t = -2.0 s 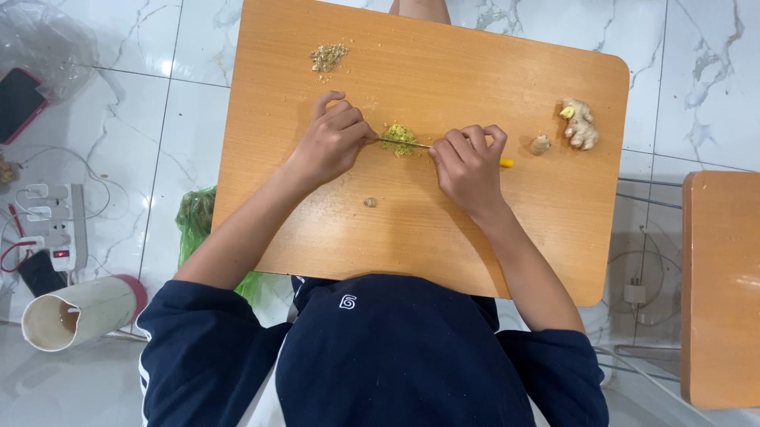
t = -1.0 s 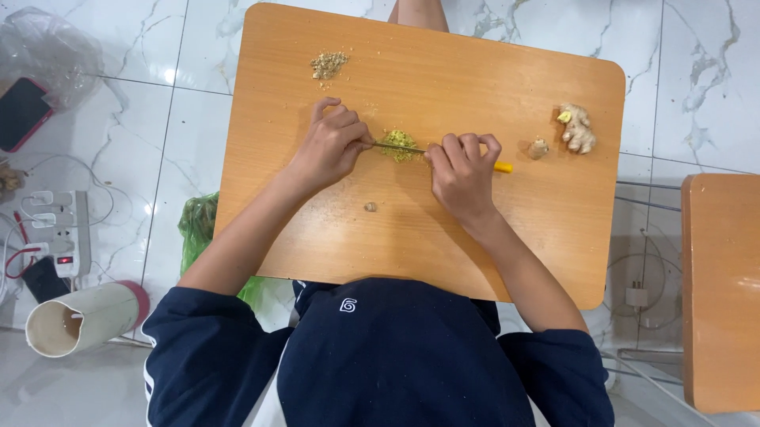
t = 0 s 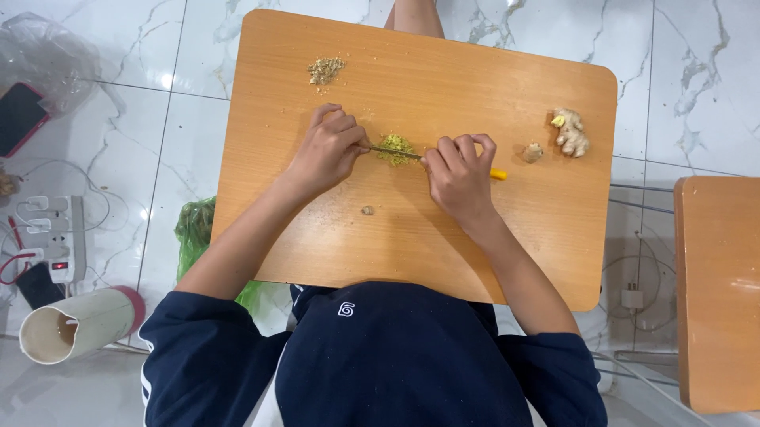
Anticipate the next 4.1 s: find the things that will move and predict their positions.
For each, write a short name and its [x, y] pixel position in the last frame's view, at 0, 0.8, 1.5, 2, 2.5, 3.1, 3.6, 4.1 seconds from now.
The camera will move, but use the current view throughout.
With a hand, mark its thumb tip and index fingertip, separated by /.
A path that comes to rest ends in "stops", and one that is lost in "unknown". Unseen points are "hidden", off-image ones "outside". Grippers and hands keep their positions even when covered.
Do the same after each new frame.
knife with yellow handle: [420, 158] [422, 153] [428, 145] [426, 147] [420, 149] [434, 138] [429, 145] [426, 145]
left hand: [369, 148]/[359, 149] [370, 147]/[359, 150] [370, 136]/[359, 145] [366, 136]/[360, 138] [366, 127]/[359, 130] [357, 152]/[370, 150] [361, 135]/[365, 129] [368, 132]/[364, 136]
right hand: [423, 152]/[434, 159] [421, 148]/[431, 146] [427, 147]/[446, 142] [433, 147]/[444, 147] [427, 153]/[438, 150] [444, 139]/[452, 139] [438, 143]/[443, 141] [435, 144]/[441, 143]

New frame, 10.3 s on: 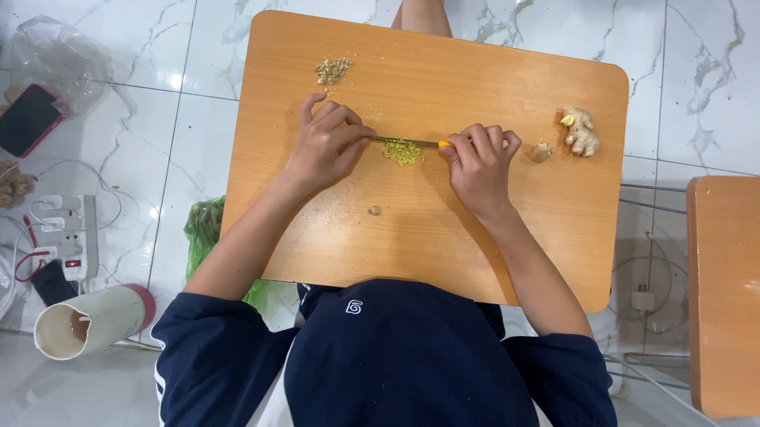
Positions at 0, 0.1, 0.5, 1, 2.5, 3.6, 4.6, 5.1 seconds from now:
knife with yellow handle: [431, 144] [431, 145] [430, 147] [428, 149] [428, 149] [431, 148] [433, 146] [428, 170]
right hand: [437, 142]/[447, 142] [438, 143]/[447, 142] [439, 145]/[448, 144] [439, 147]/[447, 145] [433, 150]/[443, 147] [436, 155]/[441, 145] [437, 151]/[443, 148] [437, 177]/[444, 175]

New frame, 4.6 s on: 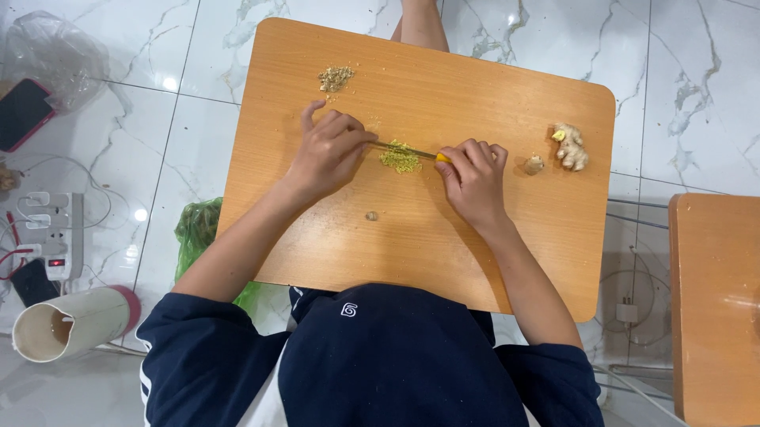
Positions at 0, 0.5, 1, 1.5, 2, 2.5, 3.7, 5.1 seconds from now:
knife with yellow handle: [430, 155] [425, 179] [428, 173] [433, 166] [427, 168] stops
left hand: [368, 141]/[371, 142] [364, 158]/[363, 159] [366, 151]/[366, 151] [368, 147]/[372, 143] [369, 148]/[366, 148] [368, 148]/[367, 147] [364, 149]/[362, 151] [365, 151]/[362, 153]
right hand: [434, 161]/[439, 157] [433, 186]/[440, 184] [434, 177]/[441, 178] [437, 169]/[443, 168] [432, 172]/[438, 171] [431, 170]/[437, 172] [433, 163]/[447, 160] [431, 168]/[447, 169]

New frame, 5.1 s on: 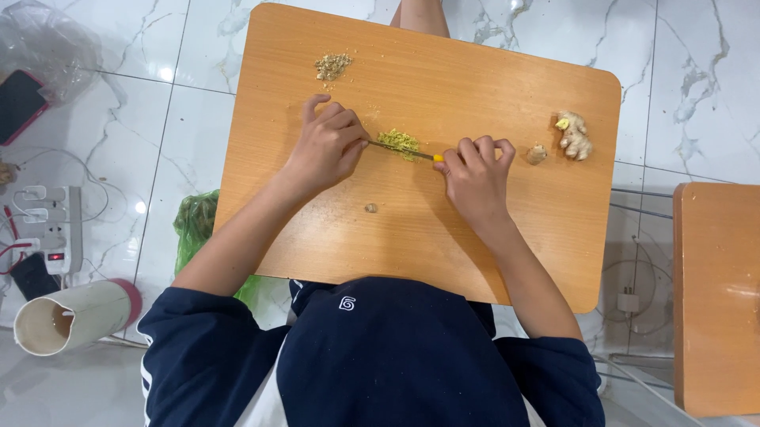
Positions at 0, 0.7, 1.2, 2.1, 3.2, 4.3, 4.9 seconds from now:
left hand: [364, 140]/[362, 143] [365, 141]/[362, 144] [363, 141]/[360, 143] [366, 130]/[364, 134] [366, 140]/[371, 143] [364, 155]/[371, 144] [362, 143]/[375, 118]
right hand: [432, 157]/[449, 159] [429, 166]/[449, 163] [432, 156]/[452, 156] [435, 151]/[452, 152] [438, 148]/[443, 144] [439, 151]/[451, 149] [440, 175]/[446, 174]

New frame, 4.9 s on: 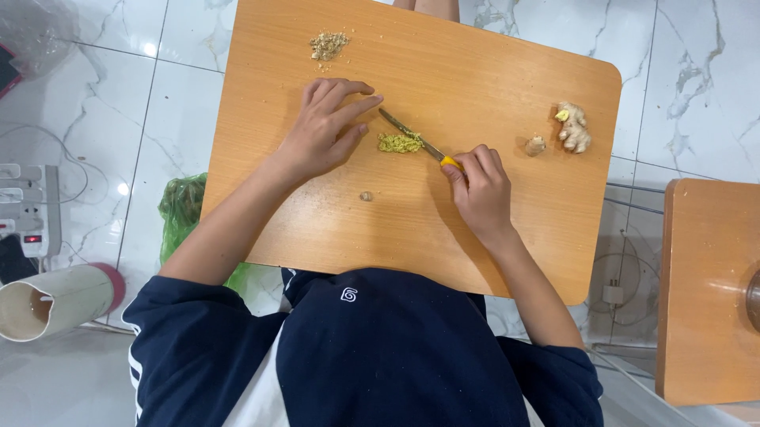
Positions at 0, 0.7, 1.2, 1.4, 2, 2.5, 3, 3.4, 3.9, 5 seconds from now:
knife with yellow handle: [435, 153] [418, 168] [413, 207] [413, 207] [431, 174] [428, 175] [435, 165] [433, 161] stops
left hand: [364, 127]/[379, 101] [368, 128]/[375, 118] [362, 109]/[373, 95] [364, 112]/[374, 98] [368, 123]/[376, 117] [374, 142]/[374, 141] [377, 143]/[369, 145] [373, 140]/[369, 140] [369, 137]/[361, 140] [368, 134]/[362, 137]
right hand: [443, 164]/[450, 162] [424, 179]/[435, 178] [427, 217]/[436, 217] [424, 219]/[437, 217] [439, 183]/[449, 182] [438, 183]/[448, 181] [440, 166]/[456, 168] [439, 163]/[452, 162] [433, 160]/[443, 159] [429, 168]/[444, 165]

